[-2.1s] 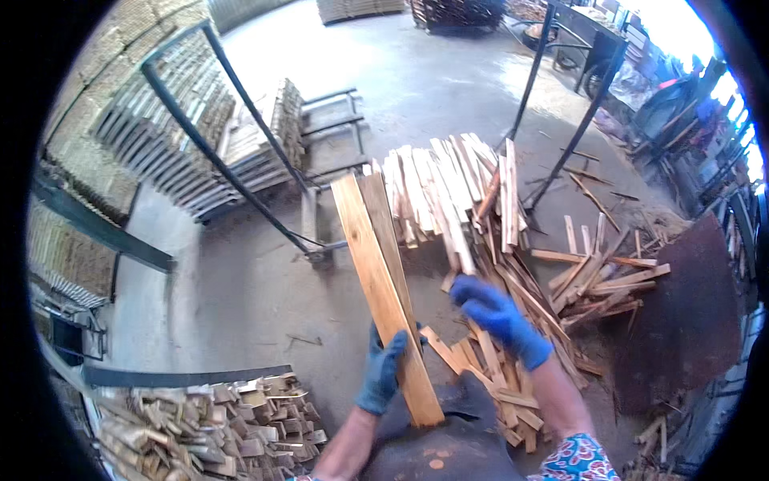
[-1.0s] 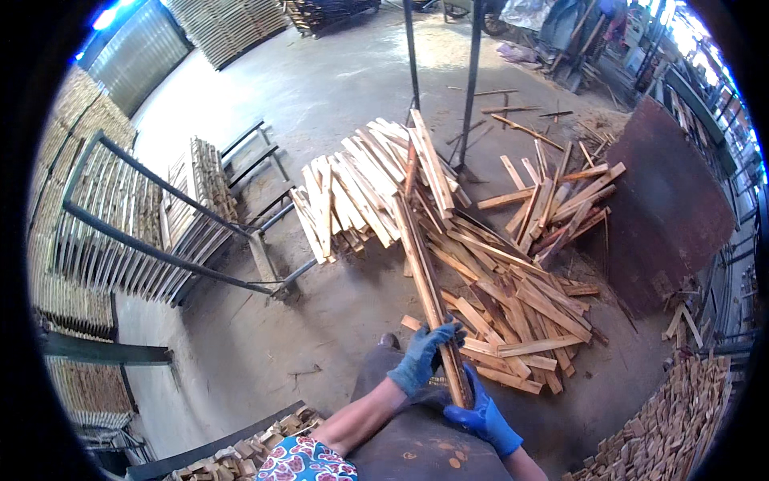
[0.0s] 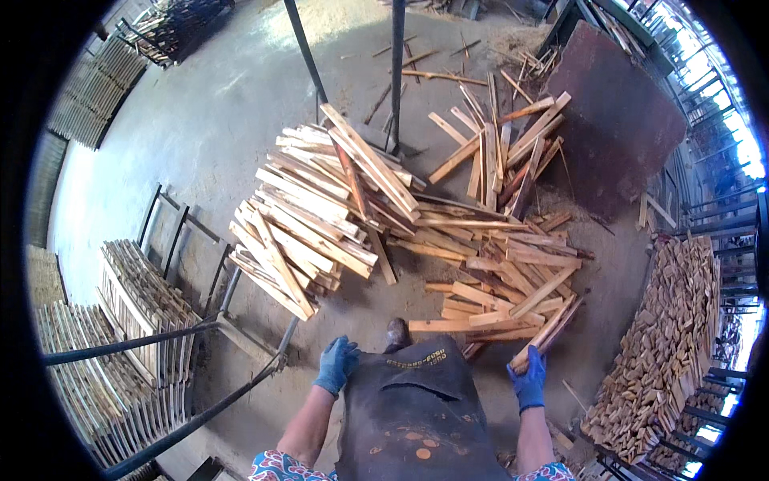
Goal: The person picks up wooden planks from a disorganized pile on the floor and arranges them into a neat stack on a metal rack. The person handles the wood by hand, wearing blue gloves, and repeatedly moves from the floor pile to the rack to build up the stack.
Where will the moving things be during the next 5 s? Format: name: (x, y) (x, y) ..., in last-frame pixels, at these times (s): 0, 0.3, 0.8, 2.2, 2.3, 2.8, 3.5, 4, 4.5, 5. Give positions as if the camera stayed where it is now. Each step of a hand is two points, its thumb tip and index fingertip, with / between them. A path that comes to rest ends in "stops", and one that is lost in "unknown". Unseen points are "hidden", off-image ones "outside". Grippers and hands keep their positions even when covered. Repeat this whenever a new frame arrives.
reddish bark-edged plank: (351, 178) (351, 178) (351, 178) (336, 188) (309, 204) (276, 246) hidden hidden hidden hidden
wide pale plank: (369, 156) (369, 156) (369, 156) (374, 219) (353, 247) (285, 248) hidden hidden hidden hidden
left hand: (345, 338)/(349, 337) (366, 329)/(367, 331) (355, 276)/(357, 274) (369, 246)/(362, 251) (348, 265)/(343, 267) (320, 293)/(312, 295) (391, 128)/(373, 125) (385, 81)/(373, 76) (379, 120)/(383, 128) (404, 73)/(403, 81)
right hand: (530, 352)/(533, 347) (468, 333)/(470, 334) (428, 234)/(427, 230) (382, 269)/(389, 263) (363, 286)/(372, 276) (401, 308)/(401, 295) (509, 295)/(506, 298) (536, 212)/(533, 214) (474, 74)/(472, 73) (446, 59)/(441, 62)

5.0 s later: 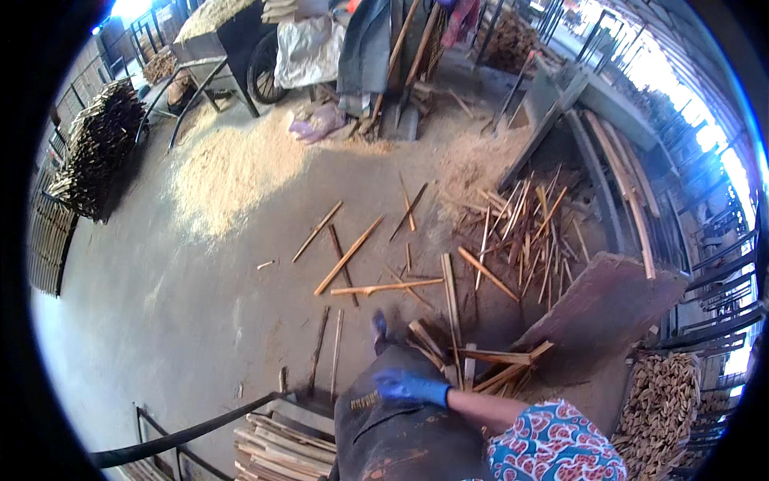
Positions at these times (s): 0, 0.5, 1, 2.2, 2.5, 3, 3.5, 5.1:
orange-tan plank: hidden hidden hidden (421, 419) (421, 419) (410, 413) (455, 433) hidden
dark red-brown plank: hidden hidden hidden (450, 418) (450, 418) (450, 418) (450, 418) outside
thin orange stick: hidden hidden hidden hidden hidden hidden (371, 394) (394, 370)
left hand: (336, 411)/(338, 408) (288, 353)/(290, 355) (354, 253)/(349, 262) (425, 352)/(432, 354) (430, 383)/(446, 387) (403, 400)/(413, 408) (434, 423)/(438, 414) (476, 425)/(463, 423)
right hand: (382, 391)/(376, 378) (414, 345)/(418, 337) (388, 371)/(388, 374) (390, 405)/(389, 402) (395, 411)/(397, 405) (396, 404)/(398, 408) (383, 401)/(380, 397) (418, 469)/(416, 465)

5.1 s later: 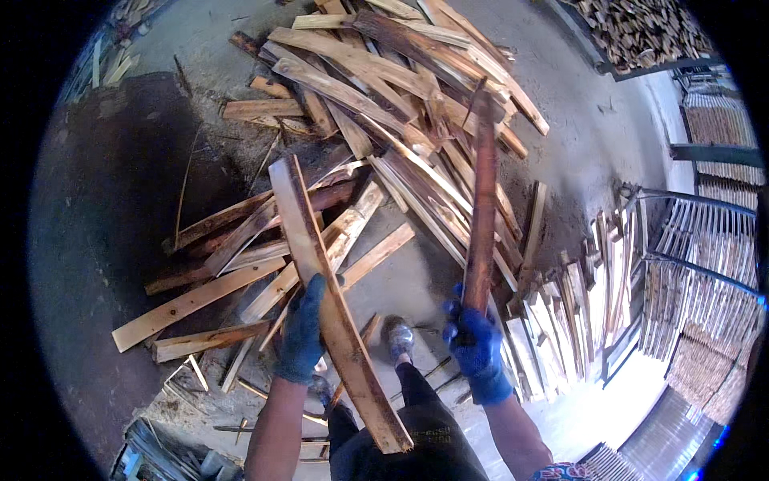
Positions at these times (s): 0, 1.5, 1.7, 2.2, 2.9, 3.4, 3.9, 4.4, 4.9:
smooth tan plank: (373, 259) (365, 264) (379, 288) (473, 287) (464, 350) (458, 379) (441, 370) (433, 378) (426, 345)
narrow wood strip: hidden (307, 281) (316, 305) (277, 337) (277, 342) (277, 342) hidden hidden hidden
gray-brown plank: hidden (321, 266) (321, 266) (321, 266) (321, 266) (375, 283) (408, 121) hidden hidden
pale plank with gray tip: (299, 265) (299, 265) (299, 265) (299, 265) (299, 265) (299, 265) (299, 265) (320, 273) (343, 131)
left hand: (314, 280)/(333, 281) (317, 296)/(302, 270) (322, 313)/(316, 302) (285, 365)/(272, 355) (352, 328)/(321, 302) (372, 365)/(350, 335) (370, 182)/(360, 161) (320, 287)/(316, 256) (406, 331)/(389, 270)
right hand: (471, 308)/(463, 294) (365, 273)/(367, 263) (377, 293)/(376, 292) (532, 281)/(525, 275) (514, 322)/(507, 322) (503, 353)/(492, 354) (485, 358)/(484, 354) (486, 362)/(473, 368) (459, 326)/(448, 325)

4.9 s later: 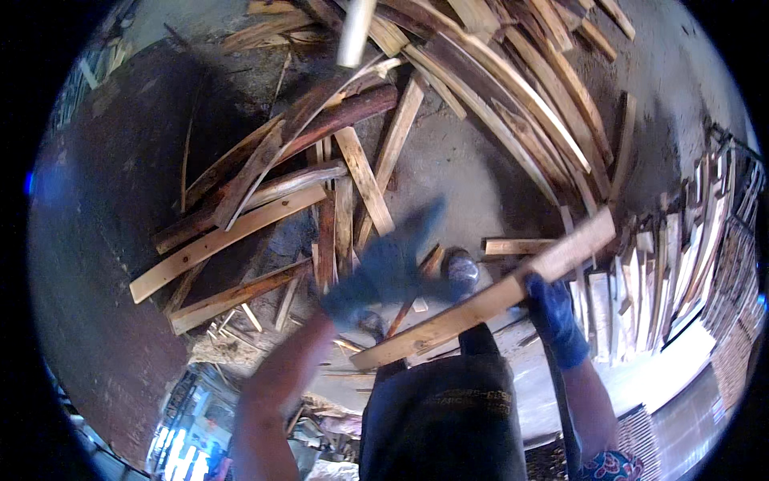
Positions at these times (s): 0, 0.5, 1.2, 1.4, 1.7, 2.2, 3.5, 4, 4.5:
smooth tan plank: (487, 303) (318, 299) (377, 239) (394, 216) (390, 190) (553, 71) hidden hidden hidden
pale plank with gray tip: (358, 24) outside outside stops
light yellow plank: (368, 190) (365, 190) (349, 223) (368, 209) (347, 184) outside hidden hidden hidden
slim brown plank: (525, 247) (525, 247) (525, 247) (525, 247) (542, 250) (615, 302) hidden hidden hidden
bunch of bark-covered slabs: hidden hidden hidden hidden hidden hidden (586, 145) (546, 146) (563, 163)
left hand: (459, 292)/(440, 203) (346, 354)/(342, 344) (385, 319)/(375, 296) (382, 330)/(367, 293) (367, 336)/(350, 288) (425, 380)/(431, 239) (574, 153)/(583, 116) (571, 126)/(559, 99) (548, 153)/(541, 124)
right hand: (532, 279)/(518, 273) (376, 243)/(388, 229) (403, 320)/(406, 309) (498, 251)/(491, 253) (491, 247)/(489, 252) (422, 476)/(399, 440) (504, 228)/(504, 204) (513, 166)/(502, 152) (542, 170)/(530, 153)

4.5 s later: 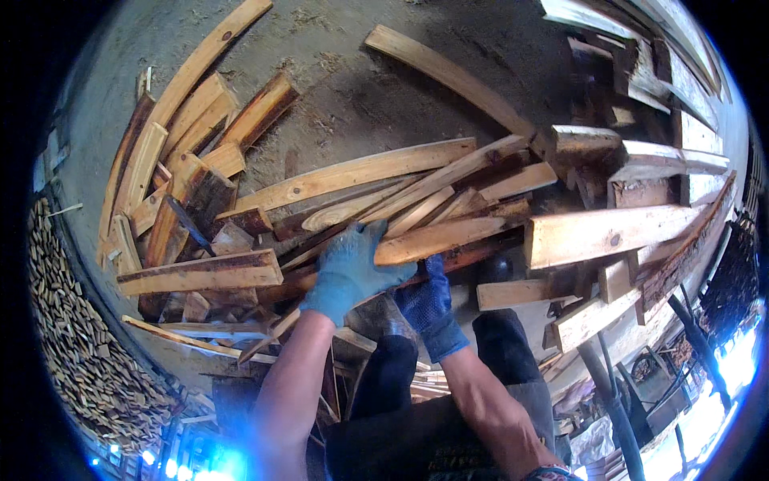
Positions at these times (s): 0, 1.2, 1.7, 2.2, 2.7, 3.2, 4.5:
bunch of bark-covered slabs: (433, 244) (724, 321) (652, 290) stops
bundle of long pale planks: (373, 183) (373, 183) (373, 183) (373, 183) (373, 183) (373, 183) (403, 256)
left hand: (410, 269)/(382, 231) (723, 339)/(722, 292) (556, 379)/(554, 357) (484, 300)/(485, 287) (548, 310)/(551, 298) (456, 281)/(431, 258) (421, 250)/(400, 231)
right hand: (434, 257)/(415, 243) (720, 333)/(710, 307) (662, 316)/(652, 299) (583, 380)/(572, 362) (580, 368)/(565, 356) (537, 270)/(545, 250) (406, 305)/(411, 284)

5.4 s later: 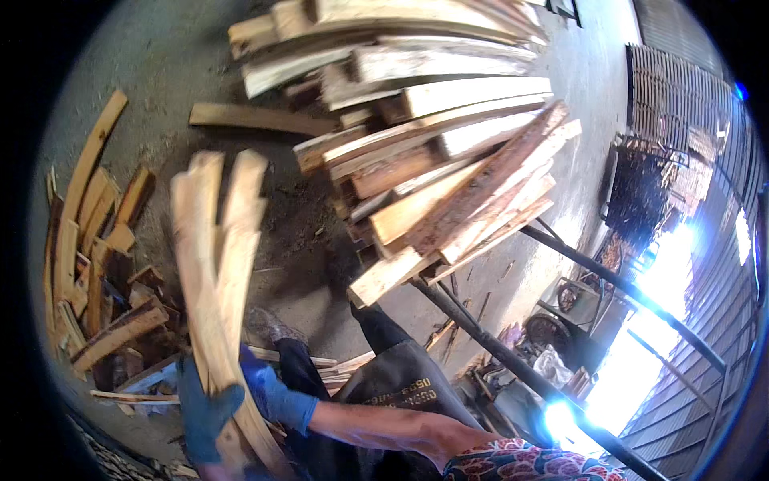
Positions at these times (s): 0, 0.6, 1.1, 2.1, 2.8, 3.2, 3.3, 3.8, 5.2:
bundle of long pale planks: (222, 307) (582, 254) (523, 232) (502, 239) (502, 239) (502, 239) (502, 239) hidden hidden
flat brown plank: (262, 118) hidden hidden (261, 186) (387, 290) (506, 209) (506, 209) hidden hidden
bunch of rough offcuts: hidden hidden hidden hidden hidden (262, 400) (262, 400) (262, 400) (341, 412)
left hand: (233, 388)/(199, 351) (546, 330)/(538, 253) (431, 306)/(420, 270) (242, 186)/(241, 164) (447, 459)/(409, 442) (446, 414)/(410, 404) (408, 419)/(377, 414) (354, 422)/(331, 428) (392, 468)/(387, 448)
right hand: (231, 358)/(220, 341) (523, 283)/(500, 264) (479, 249)/(466, 247) (489, 257)/(505, 265) (468, 396)/(437, 365) (514, 242)/(510, 236) (505, 243)/(500, 234) (369, 384)/(358, 370) (340, 438)/(340, 433)

